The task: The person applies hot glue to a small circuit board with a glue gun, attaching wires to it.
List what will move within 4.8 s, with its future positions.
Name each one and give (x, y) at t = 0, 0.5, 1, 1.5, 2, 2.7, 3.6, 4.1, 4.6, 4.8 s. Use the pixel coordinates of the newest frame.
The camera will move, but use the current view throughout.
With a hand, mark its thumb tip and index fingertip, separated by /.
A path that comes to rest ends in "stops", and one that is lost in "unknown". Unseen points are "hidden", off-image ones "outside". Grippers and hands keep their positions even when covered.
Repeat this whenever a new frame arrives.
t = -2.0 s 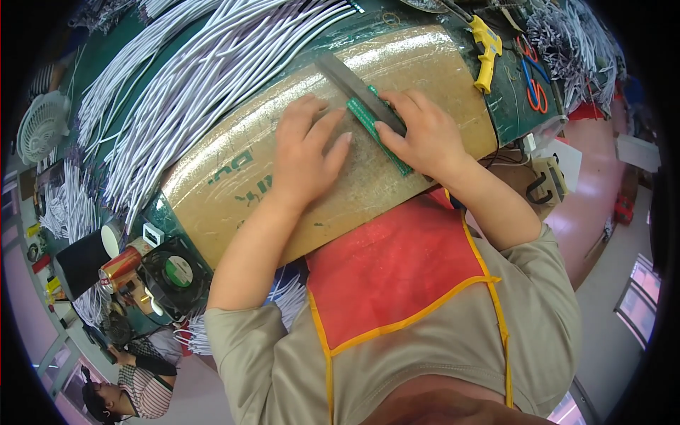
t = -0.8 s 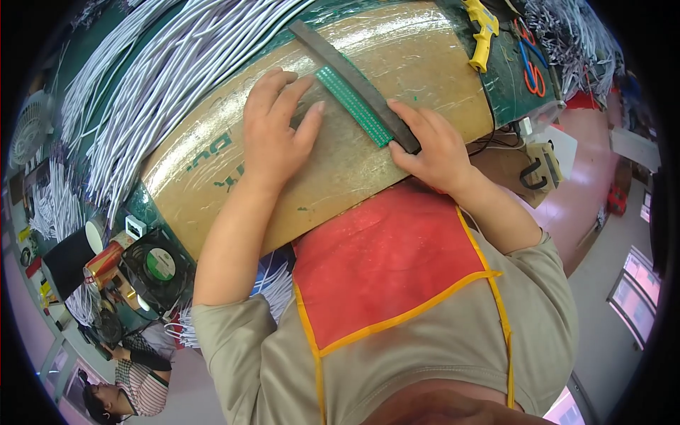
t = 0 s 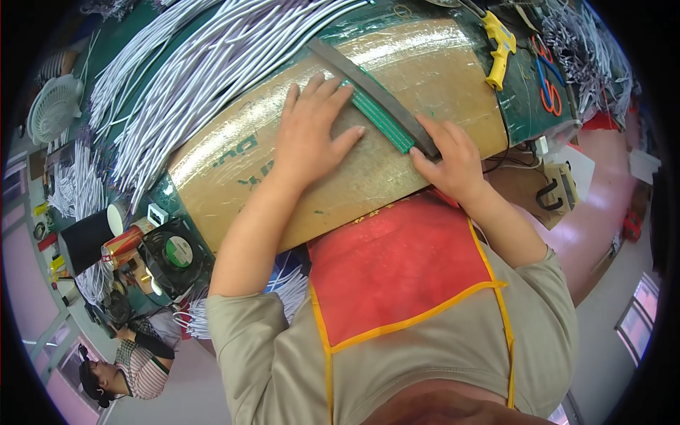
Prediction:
small bunch of white cables: hidden hidden hidden hidden hidden hidden hidden (187, 8) outside (159, 16)
right hand: (416, 151)/(420, 116) (421, 148)/(425, 123) (423, 147)/(428, 132) (422, 148)/(427, 131) (419, 147)/(423, 130) (417, 155)/(424, 132) (429, 157)/(433, 136) (426, 156)/(430, 136) stops

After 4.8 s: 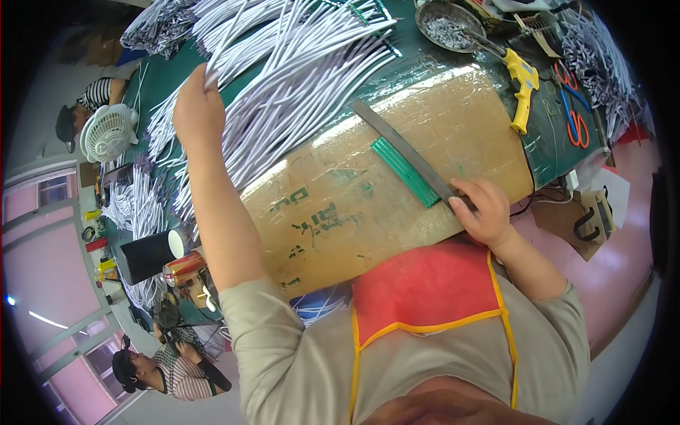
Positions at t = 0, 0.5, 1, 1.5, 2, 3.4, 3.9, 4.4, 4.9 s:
small bunch of white cables: (207, 76) (315, 137) (320, 125) (311, 153) stops
small bunch of white cables: hidden hidden hidden hidden (240, 57) (146, 77) (310, 163) (317, 163) (317, 163)
left hand: (209, 79)/(203, 67) (330, 139)/(317, 124) (336, 122)/(331, 105) (329, 105)/(314, 90) (258, 64)/(245, 51) (152, 67)/(150, 71) (340, 161)/(330, 140) (244, 94)/(250, 78) (256, 74)/(247, 64)

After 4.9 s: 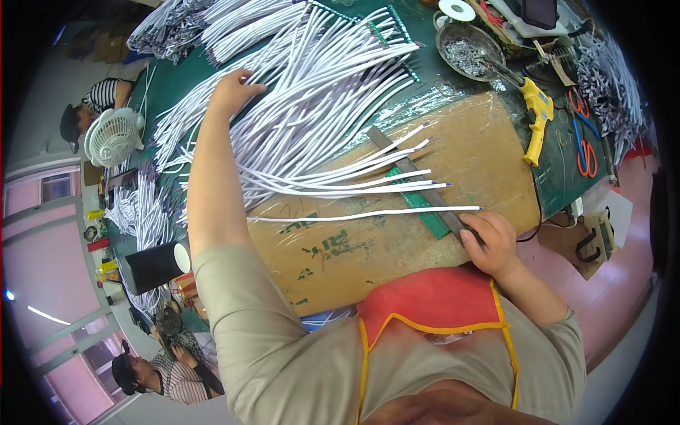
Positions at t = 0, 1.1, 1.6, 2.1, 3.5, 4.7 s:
yellow soldering gun: (538, 104) (538, 104) (534, 91) (574, 161) (512, 274) (509, 278)
white cable: (351, 217) (339, 235) (308, 283) (311, 280) (321, 279) (326, 275)
left hand: (262, 88)/(252, 77) (448, 224)/(453, 213) (403, 244)/(402, 235) (414, 245)/(412, 240) (419, 240)/(416, 240) (427, 235)/(419, 241)
right hand: (465, 233)/(467, 218) (466, 225)/(467, 219) (521, 117)/(545, 110) (561, 195)/(555, 165) (499, 302)/(500, 290) (496, 300)/(501, 294)

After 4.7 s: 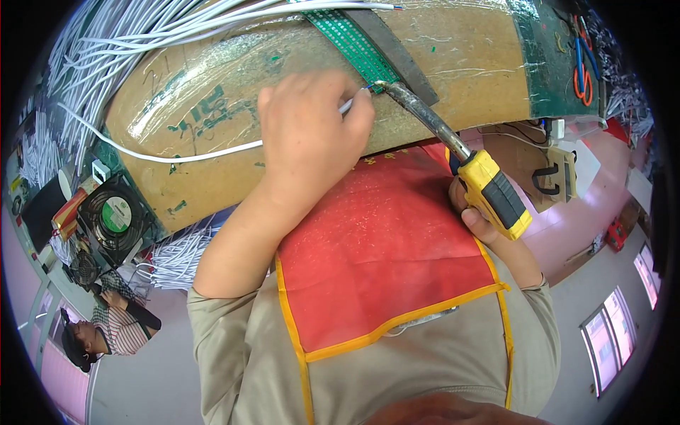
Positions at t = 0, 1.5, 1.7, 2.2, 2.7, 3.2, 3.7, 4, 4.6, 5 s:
yellow soldering gun: (486, 183) (484, 182) (483, 182) (482, 182) (490, 185) (531, 175) (530, 170) (527, 170) (496, 181) (493, 181)
white cable: hidden hidden hidden hidden hidden (217, 32) (217, 31) (212, 67) (199, 113) (196, 111)
left hand: (359, 96)/(346, 104) (362, 96)/(349, 104) (362, 98)/(348, 104) (362, 98)/(349, 104) (362, 96)/(348, 104) (365, 99)/(348, 100) (336, 15)/(347, 0) (335, 55)/(344, 37) (336, 91)/(331, 83) (343, 89)/(335, 85)
right hand: (458, 211)/(464, 203) (456, 212)/(462, 204) (454, 211)/(461, 205) (452, 210)/(459, 206) (462, 214)/(465, 200) (487, 211)/(486, 146) (485, 203)/(481, 166) (482, 203)/(476, 170) (457, 209)/(452, 185) (454, 209)/(451, 189)

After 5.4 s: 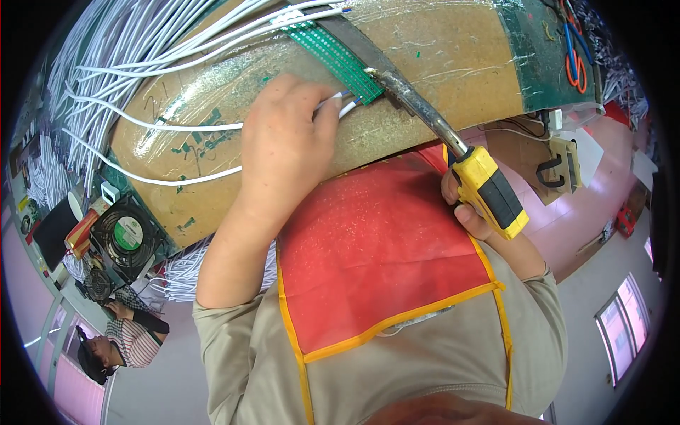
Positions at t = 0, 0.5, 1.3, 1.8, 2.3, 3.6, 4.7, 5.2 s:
white cable: (207, 56) (207, 56) (207, 56) (207, 56) (207, 56) (197, 120) stops
left hand: (334, 102)/(326, 97) (338, 102)/(333, 101) (342, 104)/(336, 107) (343, 104)/(336, 107) (342, 104)/(336, 107) (320, 98)/(316, 90) stops
right hand: (447, 209)/(454, 197) (445, 209)/(449, 196) (444, 201)/(448, 198) (445, 200)/(448, 195) (455, 206)/(453, 184) (455, 200)/(454, 181) (449, 200)/(440, 179) (449, 200)/(441, 179)

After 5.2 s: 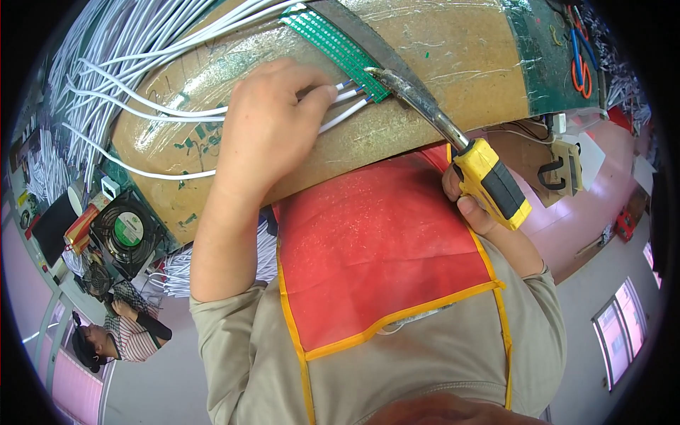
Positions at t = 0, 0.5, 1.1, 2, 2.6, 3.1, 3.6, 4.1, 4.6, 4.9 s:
white cable: hidden hidden hidden hidden hidden hidden (203, 40) (201, 42) (201, 63) (198, 101)
left hand: (326, 91)/(318, 86) (332, 88)/(325, 83) (333, 88)/(329, 88) (339, 89)/(326, 90) (338, 90)/(326, 91) (339, 90)/(326, 91) (341, 89)/(328, 86) (325, 11)/outside (318, 43)/(322, 31) (316, 88)/(313, 79)
right hand: (452, 201)/(445, 180) (450, 198)/(448, 183) (448, 197)/(448, 186) (449, 196)/(446, 181) (448, 195)/(446, 181) (453, 198)/(457, 190) (458, 196)/(459, 184) (459, 194)/(461, 182) (461, 192)/(461, 182) (451, 194)/(453, 184)

